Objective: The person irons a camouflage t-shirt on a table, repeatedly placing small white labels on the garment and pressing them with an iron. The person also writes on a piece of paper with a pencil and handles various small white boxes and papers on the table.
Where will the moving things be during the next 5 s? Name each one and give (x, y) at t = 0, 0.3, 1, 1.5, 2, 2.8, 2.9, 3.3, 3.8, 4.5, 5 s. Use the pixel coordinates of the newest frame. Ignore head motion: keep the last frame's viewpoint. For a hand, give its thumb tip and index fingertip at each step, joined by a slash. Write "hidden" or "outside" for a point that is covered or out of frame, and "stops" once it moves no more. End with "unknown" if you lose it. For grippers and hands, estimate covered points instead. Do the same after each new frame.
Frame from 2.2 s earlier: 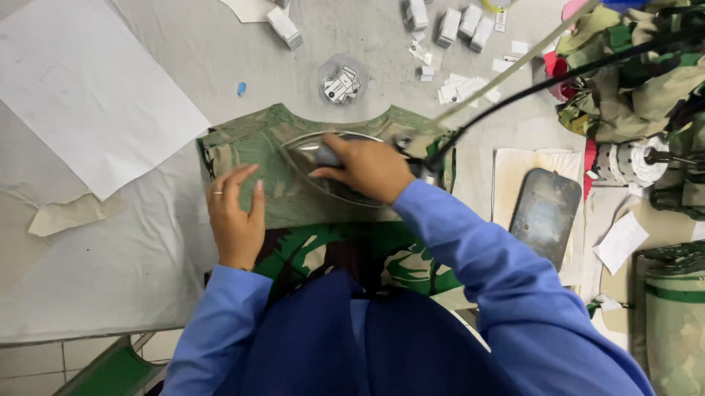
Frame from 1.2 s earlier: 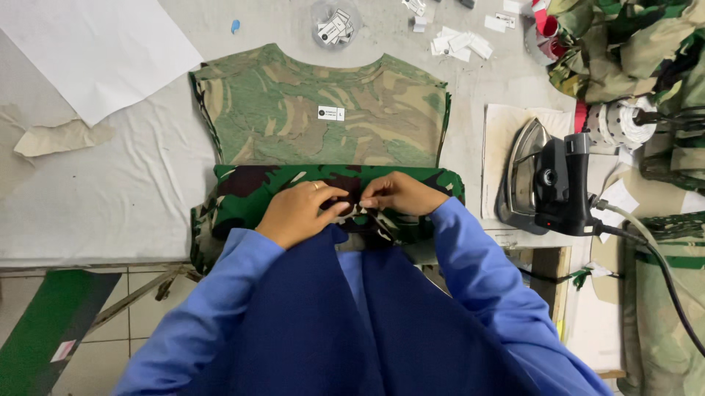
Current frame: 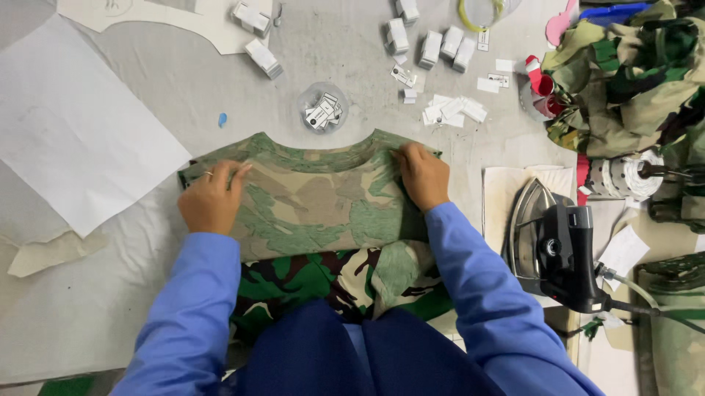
black steam iron: (556, 244) (556, 244) (556, 244) (556, 244) (556, 244) (556, 244) (556, 244) (486, 221) (366, 192) (556, 242) (556, 242)
left hand: (246, 175)/(232, 172) (287, 200)/(288, 170) (273, 193)/(247, 161) (291, 198)/(257, 168) (312, 204)/(266, 165) (288, 195)/(248, 165) (276, 195)/(239, 165) (228, 190)/(213, 169) (212, 215)/(189, 193) (356, 290)/(359, 269) (377, 309)/(353, 266)
right hand: (396, 155)/(403, 154) (355, 214)/(361, 182) (324, 122)/(325, 117) (338, 205)/(355, 191) (333, 204)/(358, 189) (436, 189)/(459, 178) (481, 188)/(510, 180) (461, 205)/(477, 188) (344, 190)/(354, 165) (394, 279)/(400, 257) (382, 267)/(381, 256)

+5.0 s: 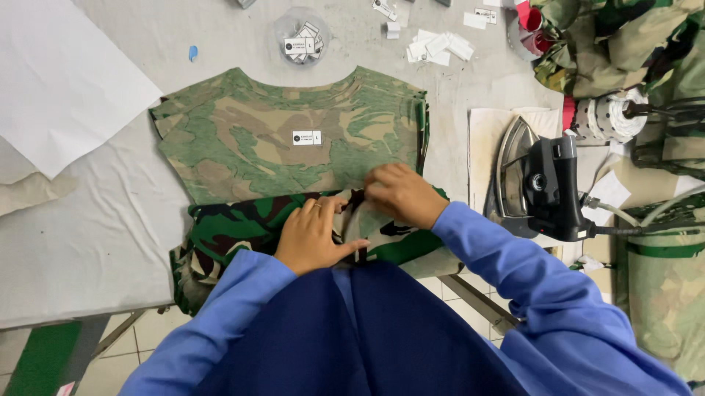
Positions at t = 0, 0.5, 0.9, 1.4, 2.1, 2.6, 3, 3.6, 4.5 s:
black steam iron: (540, 181) (540, 181) (540, 181) (540, 181) (540, 181) (540, 181) (540, 181) (530, 177) (403, 130)
camouflage t-shirt panel: (342, 220) (301, 152) (301, 150) (299, 140) stops
small white size label: hidden hidden hidden hidden (319, 147) (305, 133) stops
left hand: (364, 242)/(339, 203) (209, 124)/(204, 118) (217, 108)/(206, 106) (280, 146)/(264, 108) (251, 123)/(212, 92) (295, 138)/(243, 96) (296, 138)/(243, 96) (235, 129)/(199, 102) (213, 141)/(155, 114)
right hand: (368, 203)/(367, 192) (379, 104)/(392, 100) (391, 95)/(396, 96) (336, 75)/(335, 65) (315, 137)/(317, 127) (311, 135)/(338, 123) (316, 138)/(345, 125) (546, 144)/(575, 131) (381, 120)/(403, 97)

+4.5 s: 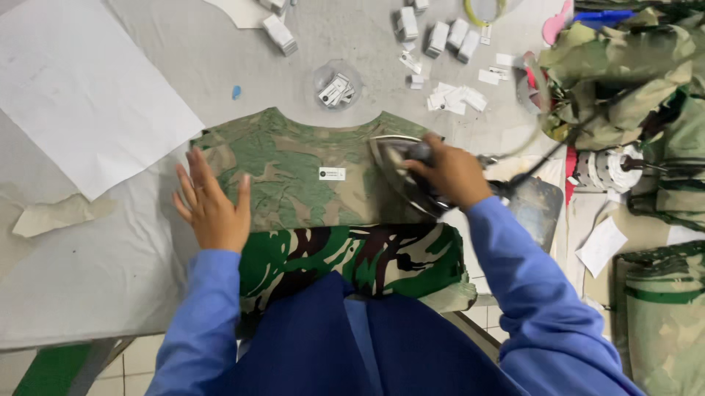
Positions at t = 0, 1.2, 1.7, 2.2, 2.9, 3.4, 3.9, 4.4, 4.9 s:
black steam iron: (421, 176) (541, 215) stops
camouflage t-shirt panel: hidden (362, 242) (348, 261) (323, 186) (317, 184) stops
small white size label: hidden hidden hidden hidden hidden hidden (322, 137) (323, 180) (324, 179)
left hand: (248, 180)/(200, 154) (324, 271)/(326, 261) (272, 267)/(272, 257) (241, 154)/(231, 155) (255, 136)/(248, 115) (288, 169)/(270, 135) (294, 170)/(279, 135) (304, 189)/(269, 155) (314, 187)/(267, 143)
right hand: (404, 168)/(424, 147) (355, 270)/(352, 273) (404, 254)/(401, 257) (399, 150)/(403, 141) (374, 107)/(377, 97) (326, 98)/(324, 94) (321, 151)/(321, 138) (333, 190)/(360, 177) (335, 186)/(362, 172)

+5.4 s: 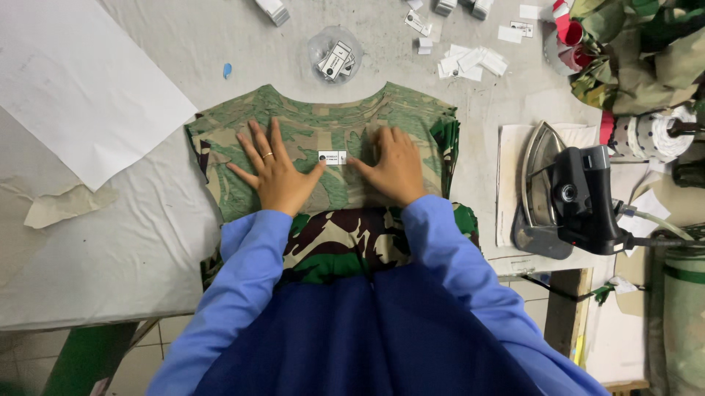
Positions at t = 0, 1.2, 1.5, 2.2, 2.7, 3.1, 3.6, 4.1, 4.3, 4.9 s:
black steam iron: (569, 191) (415, 155) (561, 201) stops
camouflage t-shirt panel: hidden hidden hidden (367, 245) (334, 170) (334, 164) (319, 168) stops
left hand: (322, 163)/(271, 121) (212, 185)/(205, 163) (246, 204)/(248, 190) (333, 250)/(336, 236) (272, 138)/(255, 134) (257, 123)/(243, 121) (290, 154)/(266, 121) (287, 154)/(260, 119) stops
right hand: (353, 161)/(379, 146) (402, 146)/(421, 120) (566, 160)/(587, 162) (415, 247)/(425, 231) (407, 125)/(419, 120) (408, 103)/(421, 103) (341, 66)/(341, 62) (342, 81)/(339, 64) (342, 77)/(339, 65) (347, 70)/(342, 64)

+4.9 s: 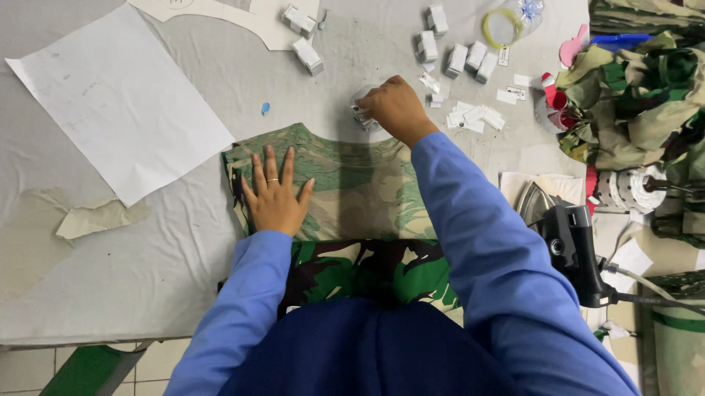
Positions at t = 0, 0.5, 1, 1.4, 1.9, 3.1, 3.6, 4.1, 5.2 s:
black steam iron: (564, 244) (564, 244) (564, 244) (564, 244) (564, 244) (345, 188) (542, 225) (556, 239) (556, 239)
camouflage t-shirt panel: hidden hidden hidden hidden hidden hidden hidden (366, 279) (352, 201)
small white size label: hidden (357, 169) (358, 190) (360, 190) (360, 190) hidden (356, 193) (356, 193) hidden
left hand: (311, 181)/(290, 150) (313, 182)/(290, 151) (343, 189)/(309, 149) (346, 196)/(310, 148) (344, 196)/(310, 148) (220, 146)/(198, 128) (241, 200)/(235, 187) (363, 276)/(362, 266) (290, 158)/(277, 157)
right hand: (368, 115)/(365, 110) (363, 177)/(364, 163) (368, 196)/(393, 181) (370, 195)/(392, 184) (368, 195)/(392, 185) (313, 202)/(315, 169) (537, 183)/(556, 182) (374, 289)/(379, 279) (426, 158)/(431, 157)

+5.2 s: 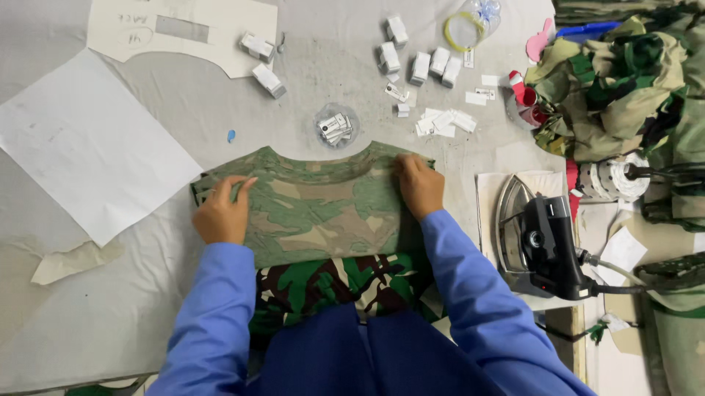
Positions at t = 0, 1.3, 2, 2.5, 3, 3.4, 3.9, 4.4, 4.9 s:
small white size label: hidden (347, 137) (317, 197) (317, 200) (322, 205) stops
left hand: (256, 181)/(243, 181) (294, 199)/(281, 184) (320, 197)/(321, 190) (305, 191)/(316, 193) (313, 203)/(308, 184) (294, 204)/(258, 177) (312, 212)/(267, 174) (312, 209)/(267, 172) (267, 202)/(229, 177)
right hand: (395, 166)/(400, 165) (331, 140)/(335, 139) (327, 203)/(329, 184) (336, 201)/(336, 201) (334, 134)/(342, 133) (335, 207)/(342, 199) (331, 208)/(353, 194) (333, 207)/(355, 196) (495, 188)/(523, 180)

